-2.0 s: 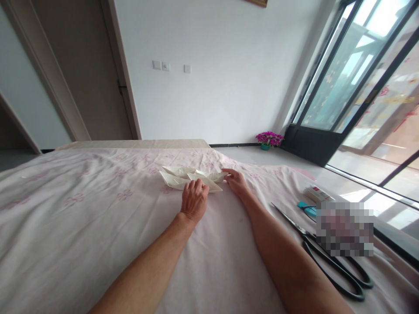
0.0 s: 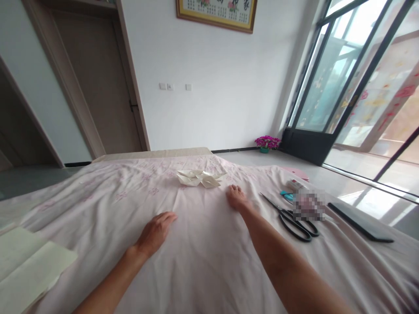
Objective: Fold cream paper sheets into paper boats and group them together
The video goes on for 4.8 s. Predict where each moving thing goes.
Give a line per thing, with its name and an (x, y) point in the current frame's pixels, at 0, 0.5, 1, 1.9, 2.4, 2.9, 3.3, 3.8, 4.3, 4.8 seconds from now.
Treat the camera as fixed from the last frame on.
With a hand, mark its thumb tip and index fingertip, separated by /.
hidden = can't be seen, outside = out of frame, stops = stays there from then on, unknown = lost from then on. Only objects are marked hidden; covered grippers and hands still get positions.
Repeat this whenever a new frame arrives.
cream paper boat: (210, 180) (210, 180) (213, 179) (159, 228) (174, 239) (173, 234) (173, 237) (171, 243) (171, 238) (172, 240)
left hand: (168, 223)/(180, 218) (148, 241)/(159, 231) (151, 238)/(160, 229) (145, 232)/(158, 219) (163, 251)/(159, 227) (167, 251)/(163, 230) (165, 252)/(165, 238) (165, 252)/(166, 243) (168, 256)/(164, 252) (170, 257)/(167, 256)
right hand: (229, 193)/(229, 187) (230, 195)/(229, 194) (227, 176)/(224, 173) (172, 240)/(174, 246) (170, 255)/(169, 255) (186, 233)/(183, 230) (183, 238)/(186, 238) (181, 241)/(185, 242) (176, 252)/(182, 252) (178, 250)/(184, 249)

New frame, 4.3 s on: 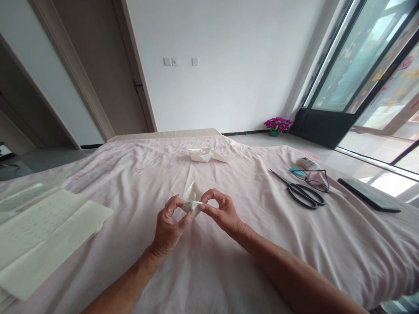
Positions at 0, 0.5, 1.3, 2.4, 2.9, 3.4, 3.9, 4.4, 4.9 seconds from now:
cream paper boat: (192, 198) (193, 199) (191, 200) (195, 200) (196, 201) (199, 208) (195, 206) (196, 200) (202, 187)
left hand: (191, 211)/(187, 208) (193, 211)/(190, 210) (194, 211)/(192, 213) (198, 213)/(192, 218) (197, 210)/(193, 211) (192, 209)/(191, 211) (184, 209)/(184, 206) (183, 206)/(181, 193) (179, 201)/(177, 190)
right hand: (200, 205)/(204, 207) (201, 205)/(205, 205) (200, 206)/(197, 204) (198, 207)/(200, 213) (198, 205)/(200, 211) (216, 202)/(206, 194) (218, 203)/(209, 202) (219, 200)/(210, 198) (219, 190)/(215, 190)

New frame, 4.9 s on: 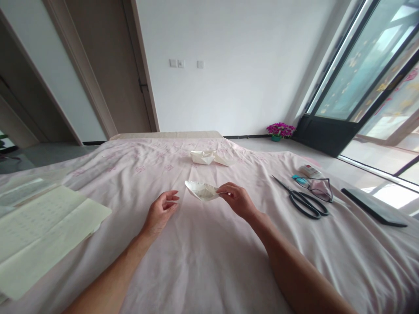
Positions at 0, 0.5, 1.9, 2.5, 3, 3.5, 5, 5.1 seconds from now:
cream paper boat: (202, 190) (221, 164) (226, 159) stops
left hand: (178, 204)/(177, 193) (179, 204)/(178, 196) (183, 204)/(185, 205) (182, 203)/(184, 204) (181, 204)/(185, 204) (180, 205)/(184, 206) (189, 197)/(194, 197) (198, 192)/(206, 191)
right hand: (220, 194)/(216, 194) (237, 172)/(234, 170) (240, 156)/(236, 155) (244, 157)/(239, 151) (236, 163)/(233, 161) (237, 161)/(235, 161) (240, 159)/(236, 155) (239, 159)/(236, 155)

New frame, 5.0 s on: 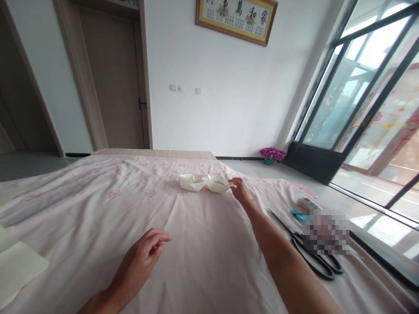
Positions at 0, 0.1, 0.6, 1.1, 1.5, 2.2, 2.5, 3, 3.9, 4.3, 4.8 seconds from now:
left hand: (164, 244)/(172, 243) (178, 234)/(188, 232) (212, 201)/(220, 196) (214, 197)/(221, 193) (215, 197)/(219, 195) (215, 195)/(217, 196) (217, 194)/(218, 197) (218, 192)/(218, 194) (217, 190)/(219, 192) (218, 191)/(219, 192) (221, 210)/(223, 214)
right hand: (233, 187)/(229, 182) (232, 187)/(228, 182) (232, 186)/(228, 182) (232, 184)/(229, 181) (231, 184)/(228, 181) (232, 183)/(230, 181) (233, 183)/(230, 181) (233, 184)/(230, 180) (232, 184)/(227, 179) (232, 186)/(228, 177) (238, 187)/(240, 177)

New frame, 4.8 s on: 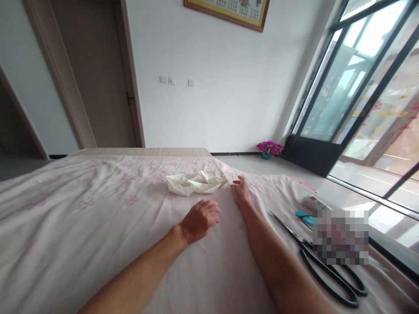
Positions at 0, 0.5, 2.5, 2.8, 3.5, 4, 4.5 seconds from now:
creased off-white paper sheet: hidden hidden hidden hidden hidden (95, 269) (129, 263)
left hand: (214, 218)/(217, 223) (111, 295)/(138, 287) unknown
right hand: (235, 187)/(237, 175) (229, 209)/(229, 194) (194, 242)/(196, 226) (193, 241)/(196, 226) (195, 245)/(194, 230) (190, 254)/(186, 228) (183, 245)/(175, 229)

